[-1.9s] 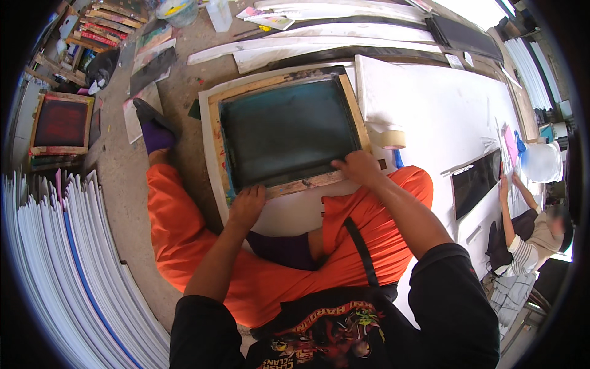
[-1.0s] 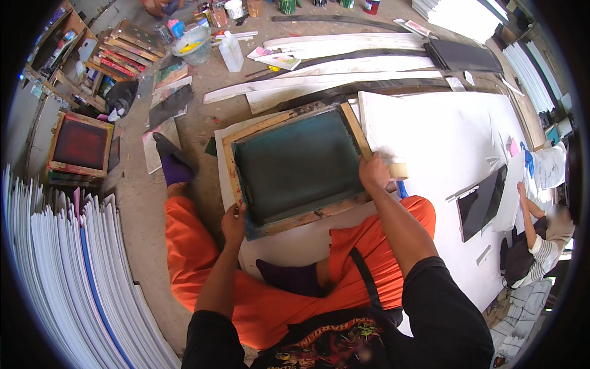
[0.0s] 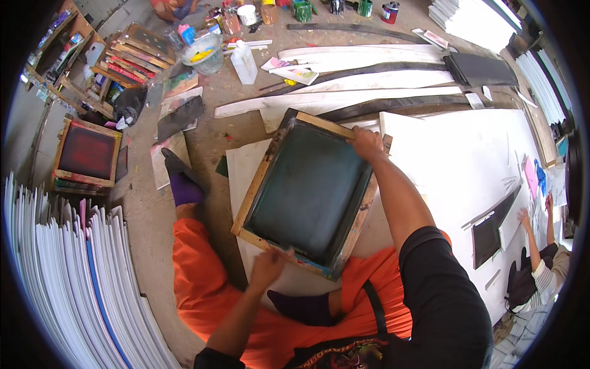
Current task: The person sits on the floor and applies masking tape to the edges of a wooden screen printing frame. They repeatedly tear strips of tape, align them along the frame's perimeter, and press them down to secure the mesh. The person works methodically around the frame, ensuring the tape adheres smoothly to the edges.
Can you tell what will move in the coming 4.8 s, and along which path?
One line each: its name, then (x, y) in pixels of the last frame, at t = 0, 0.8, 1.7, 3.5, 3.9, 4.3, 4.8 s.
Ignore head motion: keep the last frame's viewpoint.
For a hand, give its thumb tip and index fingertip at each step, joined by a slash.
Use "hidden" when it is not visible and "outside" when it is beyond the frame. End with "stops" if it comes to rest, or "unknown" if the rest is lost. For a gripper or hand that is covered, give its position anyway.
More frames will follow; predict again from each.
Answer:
left hand: (290, 253)/(282, 260) (252, 228)/(241, 227) (268, 223)/(253, 220) stops
right hand: (346, 141)/(355, 132) (357, 165)/(368, 161) (331, 142)/(343, 128) (275, 154)/(278, 140) (270, 159)/(270, 142) stops

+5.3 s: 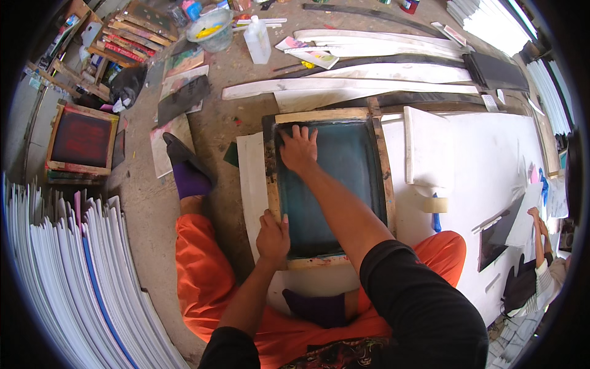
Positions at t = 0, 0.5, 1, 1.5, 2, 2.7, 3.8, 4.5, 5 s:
wooden screen printing frame with dark green mesh: (329, 186) (329, 186) (329, 187) (334, 189) (338, 195) stops
roll of clear tape: (435, 205) (435, 205) (435, 205) (435, 205) (433, 202) (433, 196) (369, 227) (387, 227) (385, 224)
left hand: (286, 217)/(268, 211) (285, 217)/(267, 211) (285, 216)/(268, 210) (289, 210)/(266, 201) (335, 209)/(324, 203) (344, 201)/(341, 198) (331, 203)/(332, 203) (314, 206)/(315, 211) (308, 216)/(305, 219)
right hand: (283, 145)/(283, 130) (281, 148)/(283, 133) (287, 156)/(289, 140) (376, 172)/(383, 154) (434, 213)/(435, 184) (433, 202)/(438, 183) (370, 233)/(376, 206) (376, 231)/(383, 202) (380, 229)/(379, 205)

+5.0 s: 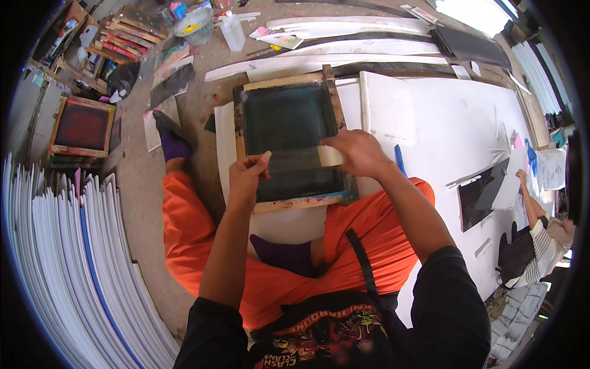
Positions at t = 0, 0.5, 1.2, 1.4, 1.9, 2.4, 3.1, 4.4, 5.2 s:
roll of clear tape: (332, 155) (354, 160) (376, 163) (374, 167) (374, 165) (375, 160) (360, 163) (375, 158) (375, 158)
blue utility knife: (400, 161) (400, 161) (400, 161) (400, 161) (400, 161) (400, 161) (400, 161) (399, 135) (355, 160)
strip of clear tape: (294, 160) (293, 167) (302, 176) (303, 178) (305, 176) (304, 169) (297, 165) (300, 163) (295, 163)
left hand: (266, 154)/(265, 160) (244, 167)/(244, 172) (238, 180)/(238, 185) (241, 183)/(241, 188) (243, 179)/(241, 184) (244, 172)/(239, 175) (236, 164)/(234, 168) stops
right hand: (335, 167)/(329, 144) (359, 172)/(354, 150) (371, 177)/(369, 154) (371, 182)/(370, 160) (369, 179)/(371, 161) (370, 172)/(373, 157) (365, 166)/(364, 161) (401, 142)/(400, 140) (358, 170)/(358, 159)

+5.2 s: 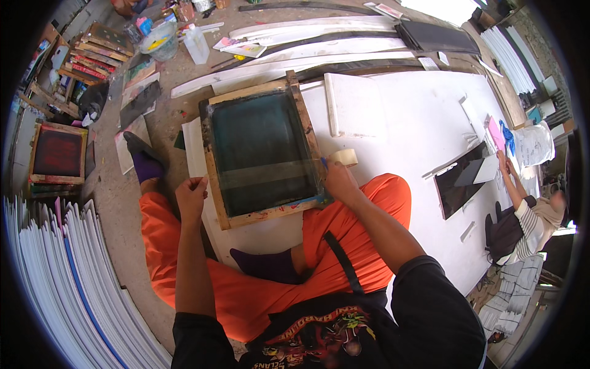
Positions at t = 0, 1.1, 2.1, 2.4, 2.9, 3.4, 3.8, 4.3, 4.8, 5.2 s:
roll of clear tape: (345, 158) (340, 162) (360, 139) (364, 150) stops
blue utility knife: (325, 163) (342, 156) (341, 155) (339, 179) stops
strip of clear tape: (265, 173) (268, 165) (186, 159) (195, 176) (189, 190) (210, 195) (218, 170) (230, 163) (216, 162) (194, 146)
left hand: (205, 176)/(204, 181) (211, 154)/(209, 158) (177, 142)/(178, 142) (152, 160)/(155, 157) (120, 180)/(124, 181) (144, 179)/(143, 180) (157, 135)/(155, 136) (177, 116)/(174, 116) (161, 117)/(158, 120) (124, 102)/(124, 113)
right hand: (329, 173)/(329, 162) (345, 170)/(350, 153) (338, 160)/(343, 140) (240, 179)/(233, 157) (249, 194)/(245, 195) (275, 200)/(277, 199) (279, 199)/(280, 197) (277, 202)/(277, 199) (271, 198)/(273, 195) (268, 187)/(269, 183)

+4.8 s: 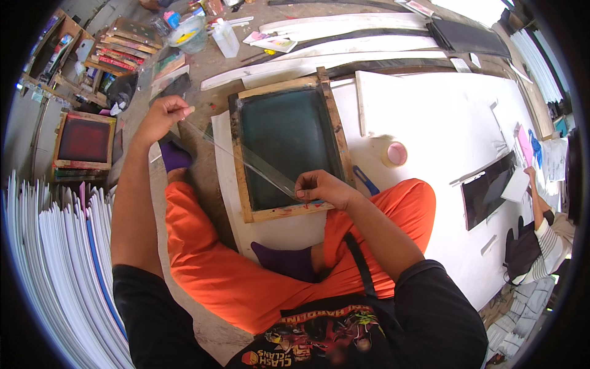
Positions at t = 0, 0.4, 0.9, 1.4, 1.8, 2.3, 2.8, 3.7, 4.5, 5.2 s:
strip of clear tape: (243, 157) (221, 141) (246, 173) (285, 168) (291, 169) (290, 175) (290, 174) (293, 176) stops
left hand: (189, 111)/(186, 113) (151, 96)/(151, 106) (132, 120)/(140, 129) (286, 186)/(306, 184) (297, 188)/(309, 189) (301, 190)/(304, 195) (300, 193)/(302, 199) (307, 196)/(306, 201) (307, 207)/(318, 208) (299, 210)/(313, 224)
right hand: (296, 195)/(298, 192) (293, 185)/(295, 181) (294, 198)/(298, 198) (311, 185)/(309, 188) (314, 188)/(313, 190) (316, 193)/(318, 194) (316, 199)/(317, 200) (317, 202)/(323, 201) (314, 194)/(317, 197) (321, 195)/(325, 195)

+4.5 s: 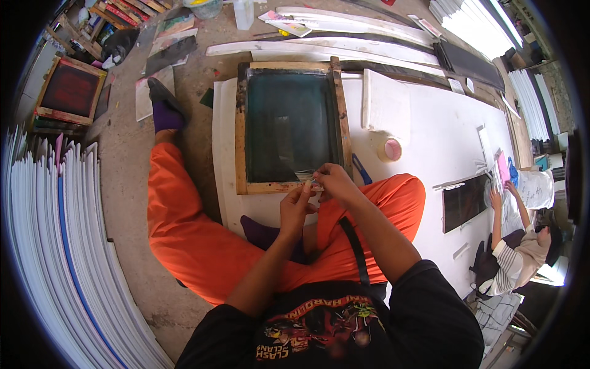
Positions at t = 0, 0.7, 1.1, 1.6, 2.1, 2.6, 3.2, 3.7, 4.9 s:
strip of clear tape: (290, 154) (291, 156) (312, 151) (350, 152) (324, 150) (330, 152) (330, 136) (322, 159) (296, 175)
left hand: (305, 185)/(313, 189) (296, 188)/(306, 205) (267, 133)/(273, 145) (337, 155)/(346, 143) (321, 149)/(314, 146) (315, 151)/(308, 148) (310, 159)/(317, 138) (254, 169)/(251, 167) (237, 175)/(234, 178)
right hand: (313, 173)/(314, 177) (320, 175)/(322, 177) (334, 154)/(339, 155) (357, 147)/(358, 138) (358, 159)/(359, 137) (357, 159)/(362, 146) (376, 132)/(376, 128) (391, 135)/(392, 137) (349, 163)/(352, 167)

